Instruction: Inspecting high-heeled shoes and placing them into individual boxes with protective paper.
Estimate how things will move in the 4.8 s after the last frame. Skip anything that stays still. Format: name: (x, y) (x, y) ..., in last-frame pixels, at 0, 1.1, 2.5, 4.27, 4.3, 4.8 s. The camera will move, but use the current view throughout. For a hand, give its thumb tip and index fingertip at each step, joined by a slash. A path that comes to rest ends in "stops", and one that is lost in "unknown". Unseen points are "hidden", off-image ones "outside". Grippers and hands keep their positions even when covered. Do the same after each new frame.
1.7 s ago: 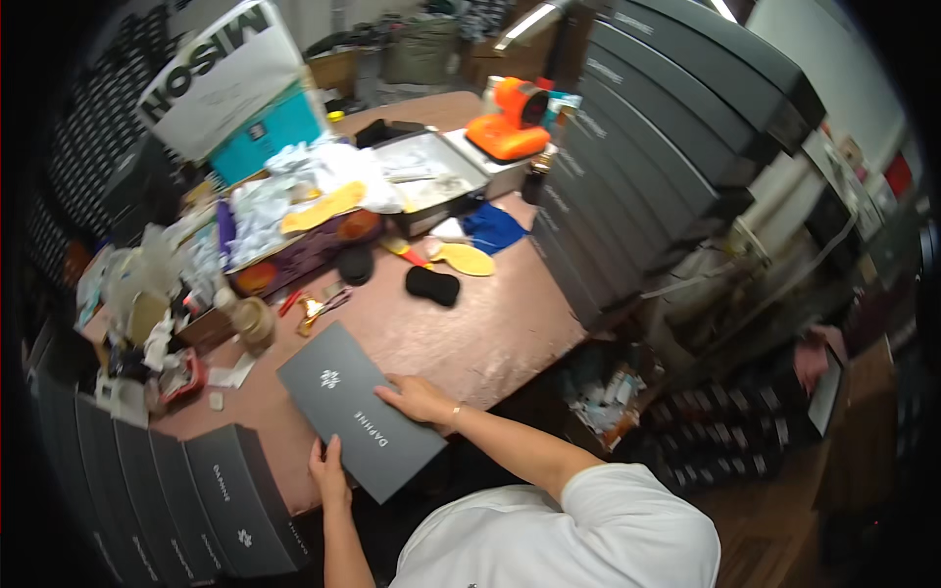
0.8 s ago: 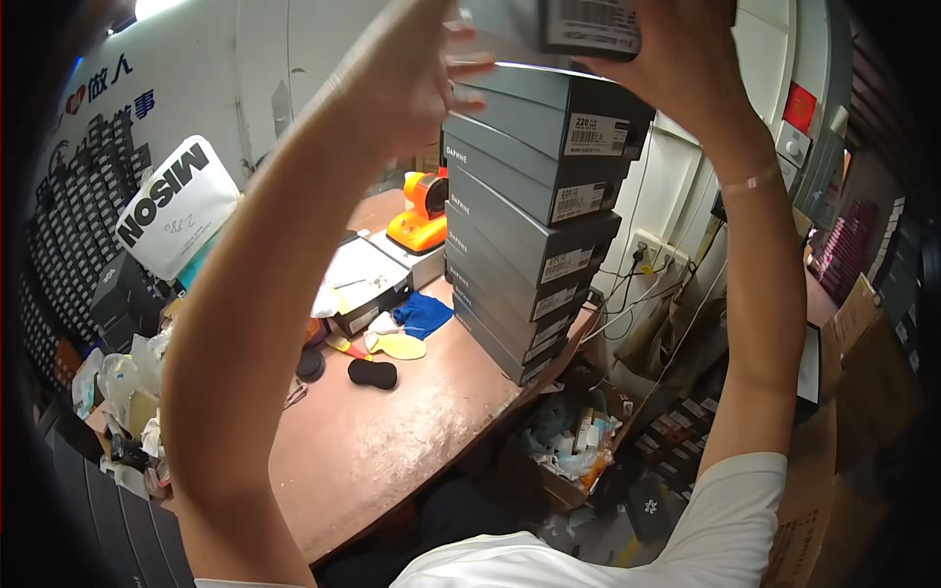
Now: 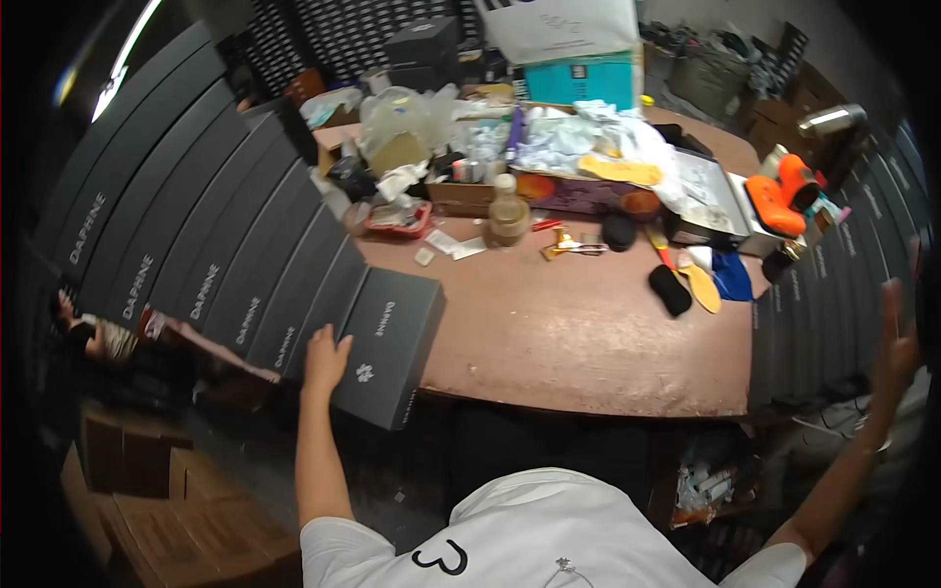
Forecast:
gray shoebox base: (416, 367) (592, 344) stops
gray shoebox lid: (382, 343) (502, 340) (480, 348) stops
black high-heeled shoe: hidden hidden (579, 340) (566, 368) (565, 371) (567, 389)
thin white shoe wrapper: hidden (602, 319) (583, 344) (507, 295) stops
crumpled paper stuffing: hidden hidden hidden (568, 347) (567, 349) (568, 369)
left hand: (350, 343)/(330, 329) (452, 341)/(449, 322) (540, 371)/(547, 352) (536, 329)/(579, 343) (532, 333)/(577, 343) (527, 357)/(570, 354)
right hand: (817, 281)/(832, 236) (537, 403)/(547, 369) (597, 364)/(605, 336) (615, 327)/(622, 300) (601, 347)/(605, 320) (564, 390)/(571, 355)

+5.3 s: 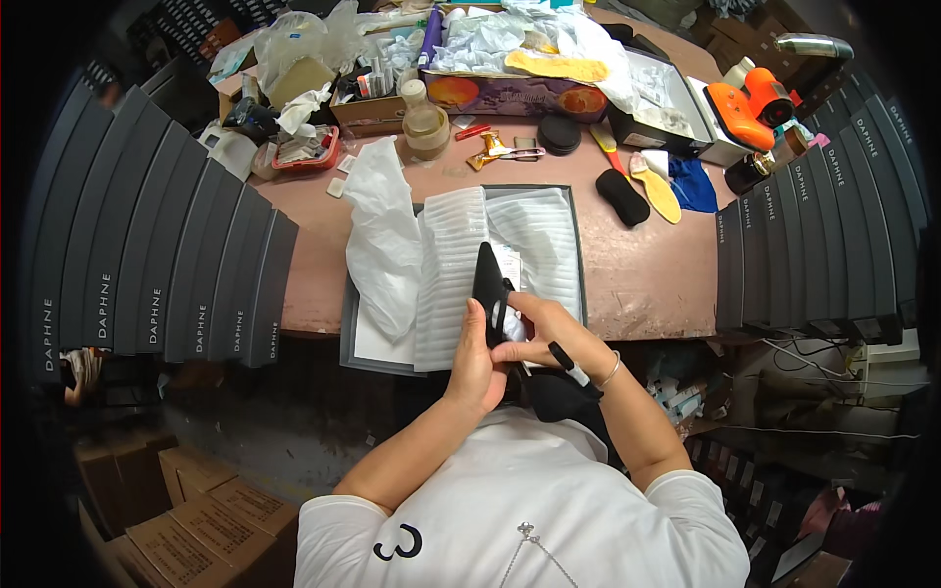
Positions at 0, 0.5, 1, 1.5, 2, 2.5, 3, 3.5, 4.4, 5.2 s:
black high-heeled shoe: (503, 331) (466, 317) (470, 312) (462, 325) (455, 332) (454, 336) (459, 358) (467, 341) (464, 326) (462, 319)
crumpled paper stuffing: (507, 294) (513, 286) (519, 277) (519, 277) (519, 277) (519, 277) (519, 277) (519, 277) (519, 277) hidden
white cardboard toe insert: hidden (456, 285) (478, 309) (508, 244) (508, 244) (508, 244) (508, 244) (508, 244) (461, 333) (464, 301)
left hand: (463, 300)/(506, 292) (411, 285)/(470, 280) (427, 294)/(474, 289) (423, 301)/(456, 291) (416, 262)/(424, 252) (418, 258)/(431, 252) (428, 270)/(439, 271) (436, 255)/(453, 239) (416, 306)/(460, 297) (435, 295)/(461, 288)
right hand: (496, 351)/(510, 312) (512, 283)/(505, 258) (502, 323)/(504, 317) (424, 307)/(446, 310) (413, 346)/(432, 323) (449, 363)/(442, 351) (449, 313)/(453, 299) (446, 340)/(451, 307) (491, 350)/(486, 342) (515, 307)/(510, 295)

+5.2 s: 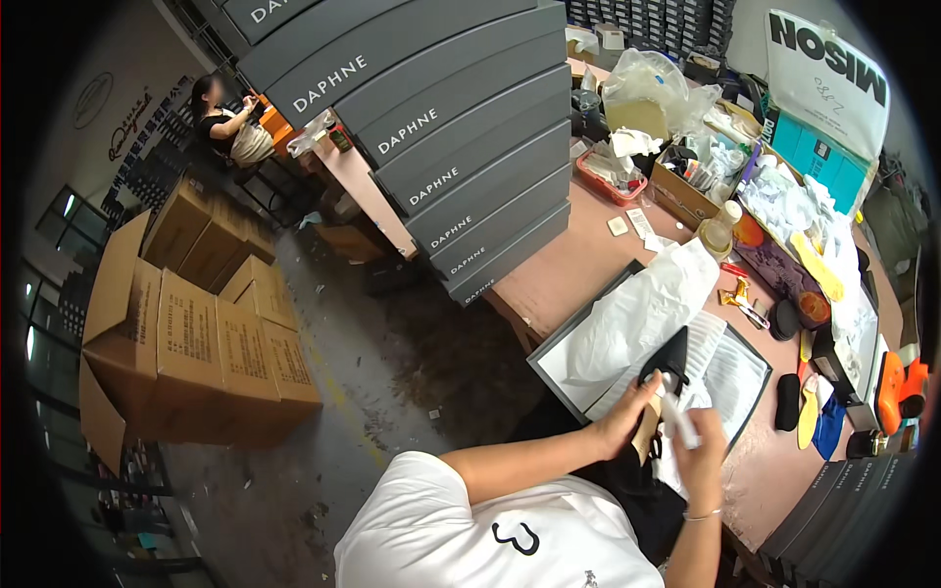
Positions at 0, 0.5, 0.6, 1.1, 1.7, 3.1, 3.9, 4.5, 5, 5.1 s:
black high-heeled shoe: (653, 407) (647, 414) (655, 416) (650, 415) (648, 414) (629, 362) (644, 379) (637, 337) (611, 345) (611, 345)
ribbed white foam sheet: (698, 379) (698, 379) (698, 379) (698, 379) (698, 379) (698, 379) (698, 379) (695, 398) (718, 409) (714, 401)
crumpled paper stuffing: hidden hidden hidden (656, 426) (670, 422) (653, 331) hidden hidden (641, 339) (641, 339)
left hand: (657, 376)/(665, 384) (655, 385)/(664, 401) (661, 382)/(672, 404) (645, 382)/(662, 407) (635, 400)/(646, 391) (646, 342)/(670, 355) (664, 382)/(667, 387) (646, 336)/(647, 358) (707, 433)/(708, 389) (714, 461)/(722, 422)
right hand: (687, 427)/(694, 417) (686, 421)/(695, 389) (692, 416)/(694, 396) (652, 436)/(664, 414) (648, 427)/(674, 416) (655, 449)/(675, 407) (624, 456)/(636, 443) (712, 433)/(736, 414) (771, 440)/(770, 433) (765, 445)/(767, 429)

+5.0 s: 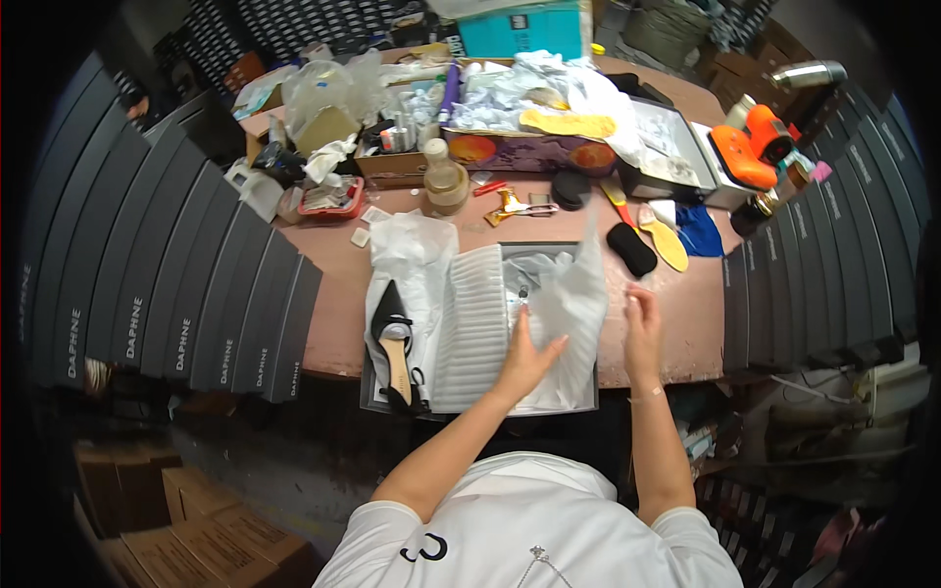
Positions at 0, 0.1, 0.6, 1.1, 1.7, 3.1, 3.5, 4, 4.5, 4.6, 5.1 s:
black high-heeled shoe: hidden hidden (558, 295) (470, 320) (428, 344) (643, 282) (616, 319) (509, 339) (486, 360) (477, 355) (457, 414)
thin white shoe wrapper: (532, 276) (532, 276) (564, 320) (494, 348) (443, 353) (575, 307) (561, 330) stops
ribbed white foam sheet: (537, 326) (522, 325) (559, 321) stops
left hand: (561, 341)/(533, 306) (590, 357)/(569, 321) (523, 332)/(517, 312) (479, 316)/(487, 306) (410, 322)/(431, 310) (543, 371)/(532, 368) (592, 364)/(588, 318) (508, 353)/(507, 331) (456, 351)/(476, 340) (438, 355)/(456, 343) (432, 369)/(479, 374)
right hand: (630, 299)/(624, 294) (615, 317)/(605, 303) (565, 275)/(563, 241) (533, 370)/(539, 316) (553, 358)/(551, 360) (651, 308)/(614, 304) (614, 348)/(569, 360) (510, 350)/(510, 329) (510, 420)/(503, 381) (506, 423)/(503, 386) (501, 425)/(479, 412)

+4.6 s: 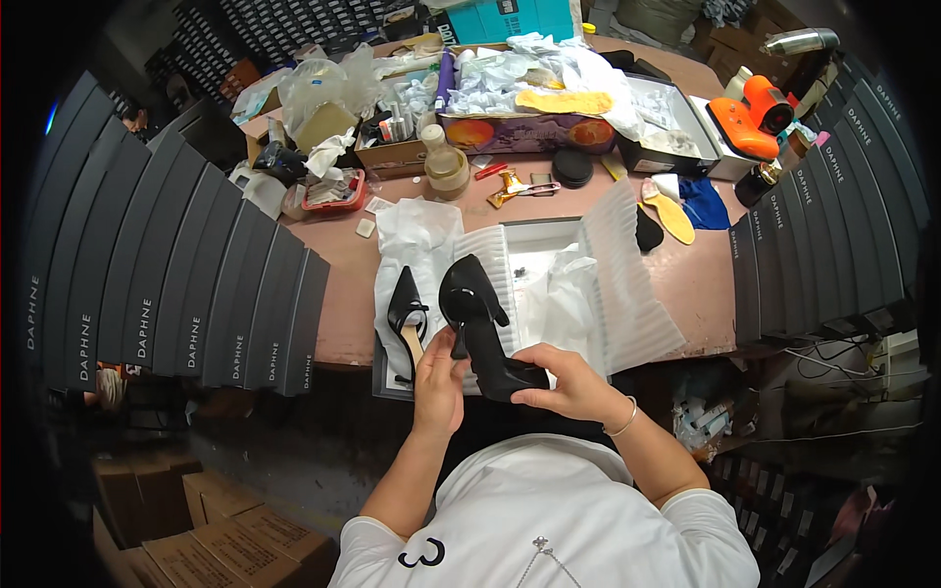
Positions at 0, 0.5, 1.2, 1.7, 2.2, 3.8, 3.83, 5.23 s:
black high-heeled shoe: (484, 335) (467, 397) (491, 384) (493, 380) (495, 371) (480, 365) (475, 366) (461, 374)
crumpled paper stuffing: hidden (479, 365) (482, 363) (488, 359) (495, 355) (530, 310) stops
left hand: (445, 338)/(463, 325) (440, 353)/(488, 356) (445, 355)/(497, 354) (457, 360)/(480, 351) (454, 350)/(473, 338) (432, 301)/(449, 295) (430, 302)/(445, 296) (414, 317)/(429, 314)
right hand: (517, 403)/(512, 365) (511, 406)/(489, 393) (495, 381)/(468, 340) (484, 371)/(466, 316) (500, 375)/(491, 336) (437, 372)/(449, 355) (434, 374)/(445, 359) (422, 376)/(438, 360)

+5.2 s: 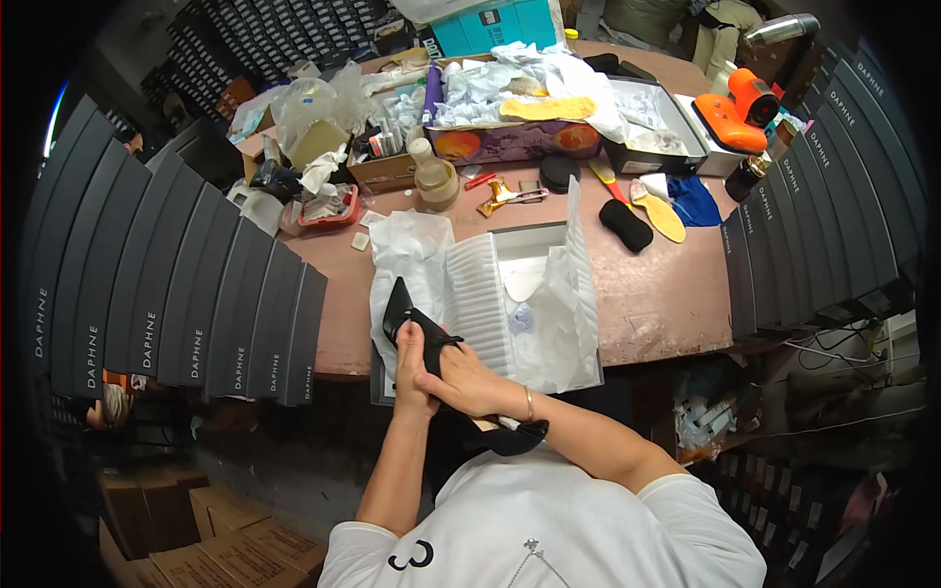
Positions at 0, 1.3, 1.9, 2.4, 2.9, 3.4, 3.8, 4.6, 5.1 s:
black high-heeled shoe: (397, 316) (397, 316) (397, 316) (397, 316) (397, 316) (397, 316) (397, 316) (397, 316) (411, 338)
black high-heeled shoe: (456, 379) (481, 392) (478, 411) (497, 380) (468, 381) (465, 384) (466, 368) (504, 378) (531, 330)
crumpled paper stuffing: (520, 318) (520, 318) (520, 318) (520, 318) (520, 318) (524, 314) (527, 312) (497, 345) hidden
white cardboard toe insert: (522, 282) (522, 282) (522, 282) (491, 351) (457, 360) (456, 361) (458, 342) (495, 333) hidden
left hand: (408, 325)/(423, 323) (448, 321)/(457, 307) (433, 354)/(476, 342) (468, 373)/(488, 355) (452, 362)/(482, 366) (443, 373)/(469, 376) (442, 354)/(475, 357) (489, 367)/(521, 367) (408, 373)/(420, 362)
right hand: (417, 382)/(434, 367) (459, 372)/(463, 343) (535, 302)/(523, 287) (491, 377)/(480, 359) (529, 286)/(524, 275) (480, 359)/(466, 305) (521, 322)/(529, 306) (499, 349)/(500, 287) (545, 330)/(528, 304)

